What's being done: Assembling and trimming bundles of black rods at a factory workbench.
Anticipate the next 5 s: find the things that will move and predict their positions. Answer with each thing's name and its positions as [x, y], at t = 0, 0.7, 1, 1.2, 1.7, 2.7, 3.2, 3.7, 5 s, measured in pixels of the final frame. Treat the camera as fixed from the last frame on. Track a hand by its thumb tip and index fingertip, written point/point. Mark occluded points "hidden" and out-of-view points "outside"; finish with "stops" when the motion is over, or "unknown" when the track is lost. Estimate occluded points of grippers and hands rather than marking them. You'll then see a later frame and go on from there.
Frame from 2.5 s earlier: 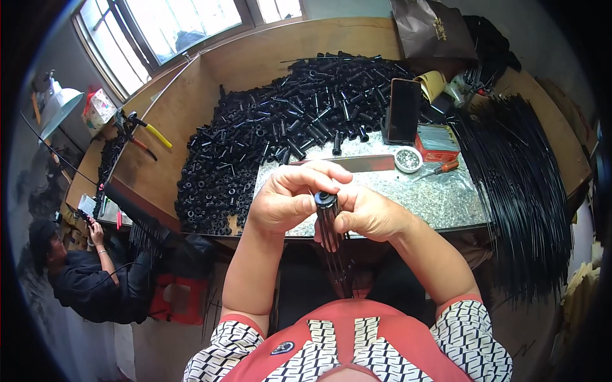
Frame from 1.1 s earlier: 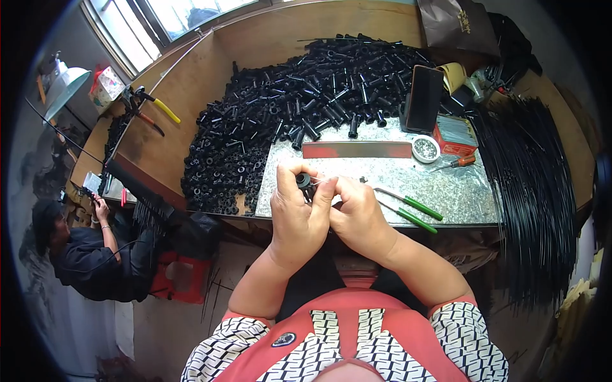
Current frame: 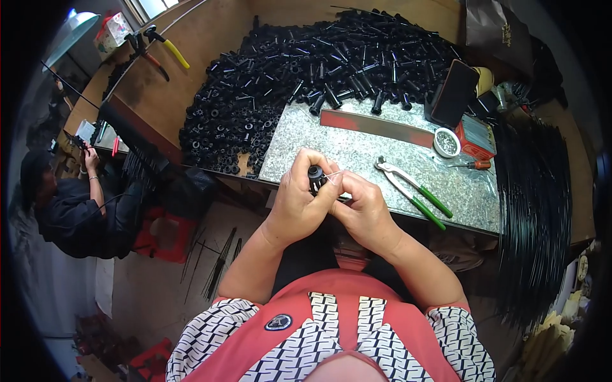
bundle of black rods with plastic hub: [318, 180] [302, 177] [305, 174] [312, 183] [333, 200] [328, 217] [328, 212] [330, 204] [341, 208]
green-handled cutting pincers: [409, 190] [402, 182] [406, 183] [411, 161] [417, 180] [381, 237] [382, 233] [385, 230] [387, 226]
left hand: [334, 177]/[325, 171] [324, 173]/[313, 150] [322, 167]/[320, 168] [330, 179]/[326, 181] [365, 209]/[342, 187] [351, 246]/[348, 212] [357, 247]/[354, 212] [358, 238]/[355, 207] [368, 224]/[364, 195]
right hand: [323, 200]/[335, 197] [409, 203]/[421, 196] [411, 201]/[424, 200] [422, 190]/[426, 196] [438, 184]/[445, 168] [400, 258]/[410, 244] [404, 261]/[410, 228] [402, 259]/[410, 230] [390, 243]/[402, 234]

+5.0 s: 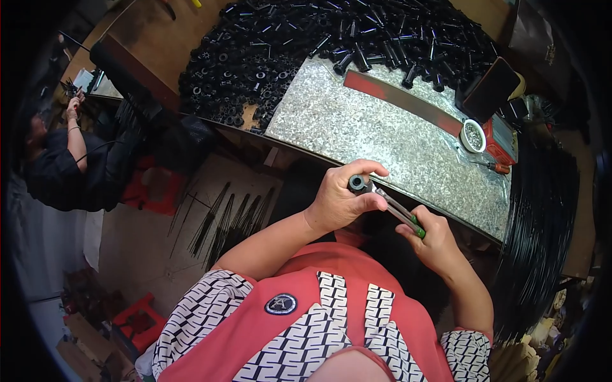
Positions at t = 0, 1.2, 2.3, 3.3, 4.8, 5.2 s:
bundle of black rods with plastic hub: [358, 184] [345, 184] [344, 190] [352, 195] [349, 196] [311, 181]
green-handled cutting pincers: [399, 210] [456, 113] [474, 119] [417, 212] [407, 220] [381, 165]
left hand: [388, 209]/[384, 174] [384, 217]/[366, 154] [384, 215]/[366, 159] [386, 216]/[373, 158] [384, 220]/[370, 158] [341, 210]/[334, 146]
right hand: [398, 229]/[413, 222] [475, 135]/[477, 130] [476, 135]/[483, 137] [360, 197]/[369, 192] [353, 207]/[366, 194] [363, 218]/[371, 191]

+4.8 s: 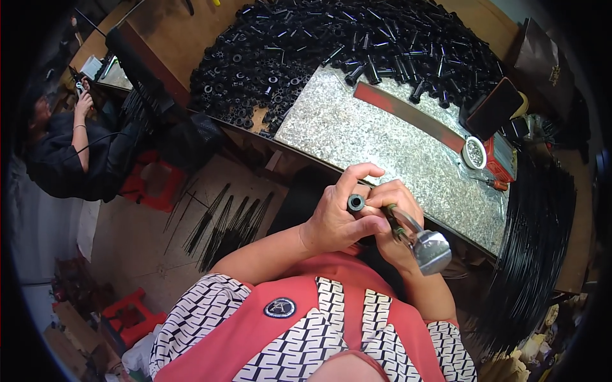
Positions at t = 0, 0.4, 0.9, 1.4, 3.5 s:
bundle of black rods with plastic hub: [356, 203] [320, 187] [320, 187] [328, 192] [122, 211]
green-handled cutting pincers: [409, 230] [386, 175] [372, 217] [386, 216] [438, 165]
left hand: [389, 229]/[377, 168] [349, 217]/[343, 155] [358, 220]/[347, 161] [370, 219]/[354, 169] unknown
right hand: [359, 215]/[372, 203] [367, 226]/[375, 200] [400, 244]/[394, 202] [416, 234]/[410, 195] [448, 191]/[457, 166]

